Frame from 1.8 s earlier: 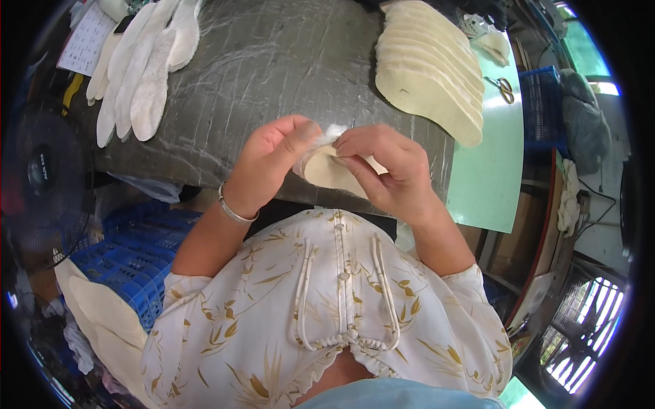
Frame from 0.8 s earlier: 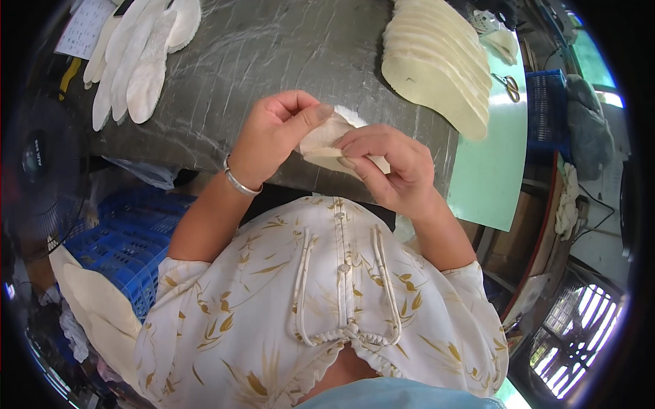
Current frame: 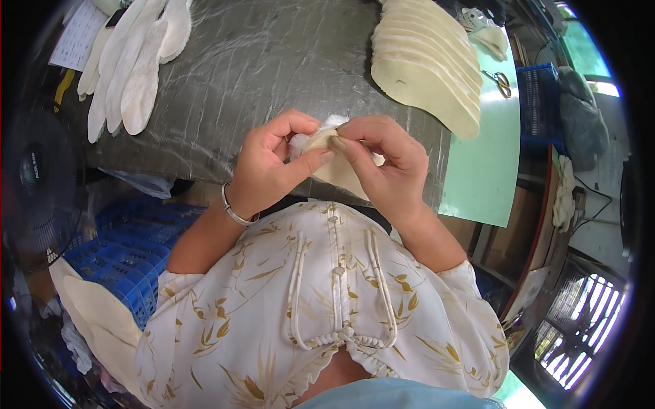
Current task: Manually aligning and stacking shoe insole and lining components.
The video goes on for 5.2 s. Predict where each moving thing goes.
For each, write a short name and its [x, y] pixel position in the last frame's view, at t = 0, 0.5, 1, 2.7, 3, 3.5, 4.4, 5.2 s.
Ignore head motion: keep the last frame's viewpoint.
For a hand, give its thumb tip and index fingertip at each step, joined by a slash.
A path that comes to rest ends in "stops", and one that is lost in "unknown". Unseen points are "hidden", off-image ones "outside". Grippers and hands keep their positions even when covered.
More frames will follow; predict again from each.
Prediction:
cream insole with white fleece lining: [336, 162] [317, 158] [356, 130] [355, 92] [341, 120] [320, 125] [324, 113] [311, 77]
left hand: [326, 159]/[322, 133] [276, 150]/[277, 127] [321, 141]/[284, 81] [347, 39]/[352, 33] [365, 58]/[365, 55] [338, 40]/[337, 49] [340, 26]/[349, 38] outside
right hand: [342, 146]/[345, 135] [335, 172]/[333, 133] [358, 118]/[363, 107] [408, 41]/[414, 12] [403, 71]/[398, 52] [380, 84]/[379, 76] [372, 81]/[361, 62] [419, 160]/[407, 122]

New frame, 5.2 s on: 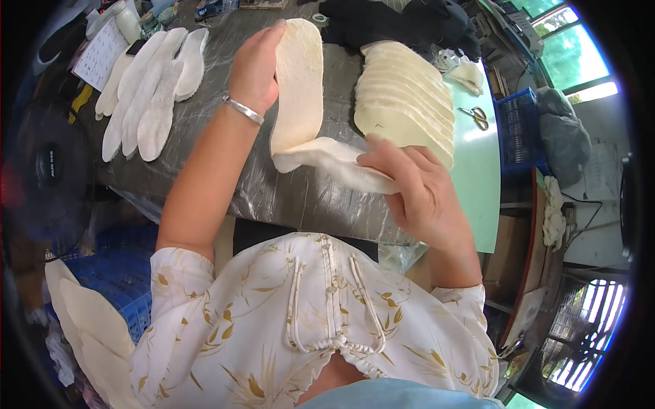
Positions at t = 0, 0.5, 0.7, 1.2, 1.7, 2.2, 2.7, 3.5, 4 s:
cream insole with white fleece lining: [302, 123] [349, 130] [353, 132] [362, 131] [367, 130] [354, 129] [323, 125] [326, 138] [303, 122]
left hand: [280, 25]/[292, 28] [348, 61]/[359, 57] [359, 80]/[370, 73] [348, 82]/[383, 84] [353, 94]/[380, 89] [321, 111]/[340, 87] [276, 121]/[287, 86] [299, 136]/[317, 101] [236, 97]/[249, 73]
right hand: [386, 184]/[369, 151] [389, 138]/[385, 118] [390, 122]/[391, 100] [398, 119]/[403, 101] [403, 120]/[406, 106] [388, 130]/[386, 99] [356, 145]/[359, 133] [354, 140]/[372, 144] [350, 161]/[355, 142]

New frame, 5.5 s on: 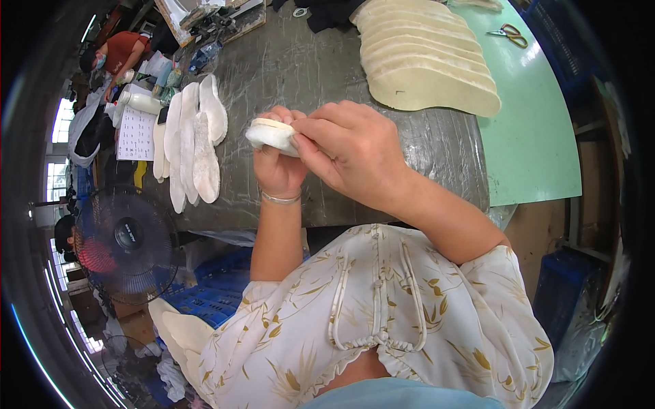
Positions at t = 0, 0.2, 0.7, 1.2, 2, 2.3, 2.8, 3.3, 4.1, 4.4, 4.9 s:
cream insole with white fleece lining: [281, 137] [285, 144] [297, 145] [290, 147] [289, 142] [319, 126] [367, 109] [341, 162] [339, 154] [345, 159] [338, 170]
left hand: [267, 146]/[274, 123] [243, 142]/[244, 123] [226, 137]/[219, 123] [221, 139]/[216, 128] [238, 140]/[234, 120] [218, 121]/[265, 78] [334, 153]/[341, 129] [312, 179]/[323, 162] [301, 176]/[313, 156] [302, 179]/[315, 160] [298, 189]/[298, 169]
right hand: [298, 144]/[302, 135] [324, 141]/[315, 133] [361, 139]/[349, 134] [346, 159]/[350, 143] [335, 152]/[335, 142] [350, 122]/[348, 123] [396, 110]/[379, 99] [369, 158]/[361, 131] [398, 155]/[386, 124] [394, 149]/[386, 140] [419, 150]/[409, 145]

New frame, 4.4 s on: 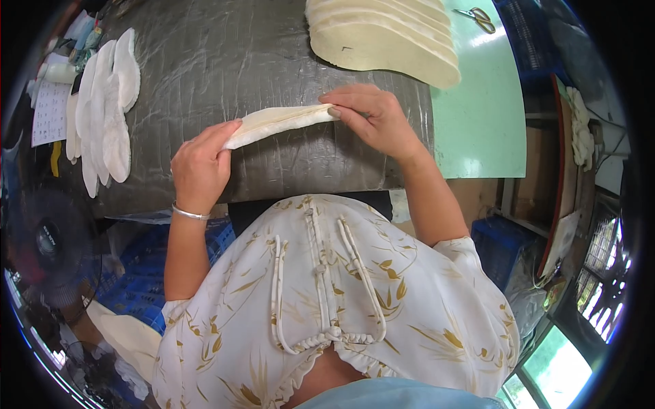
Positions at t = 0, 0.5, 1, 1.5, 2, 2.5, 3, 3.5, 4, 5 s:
cream insole with white fleece lining: [274, 122] [264, 135] [265, 130] [241, 131] [316, 73] [275, 53] [282, 60] [389, 86] [371, 85] [382, 48]
left hand: [222, 147]/[237, 123] [216, 158]/[217, 134] [213, 153]/[219, 135] [211, 145]/[211, 125] [302, 146]/[293, 90] [288, 86]/[283, 75] [268, 88]/[247, 58] [346, 94]/[344, 80] [368, 93]/[368, 84] [345, 52]/[339, 14]
right hand: [336, 112]/[327, 101] [364, 115]/[352, 109] [273, 143]/[262, 104] [269, 135]/[255, 122] [362, 43]/[331, 32] [308, 128]/[310, 78] [353, 103]/[341, 76] [442, 108]/[427, 87] [381, 95]/[382, 86] [402, 73]/[401, 61]

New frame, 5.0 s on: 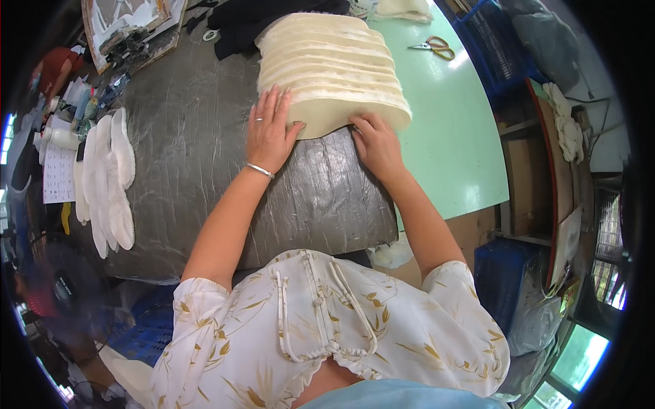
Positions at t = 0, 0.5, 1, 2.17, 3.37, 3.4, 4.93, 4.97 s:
cream insole with white fleece lining: [333, 115] [326, 116] [336, 124] [354, 136] [355, 162] [358, 171] [354, 189] [353, 191]
stack of cream lined insoles: [330, 63] [330, 63] [331, 66] [332, 93] [336, 116] [340, 122] [344, 137] [345, 140]
left hand: [301, 125]/[287, 92] [302, 145]/[287, 102] [323, 132]/[325, 94] [326, 137]/[321, 81] [336, 163]/[332, 94] [337, 171]/[333, 102] [338, 176]/[342, 106] [338, 181]/[343, 110]
right hand: [356, 134]/[354, 123] [357, 129]/[364, 106] [353, 122]/[355, 92] [347, 84]/[341, 71] [336, 89]/[332, 73] [338, 97]/[333, 81] [332, 105]/[329, 107] [329, 107]/[324, 109]

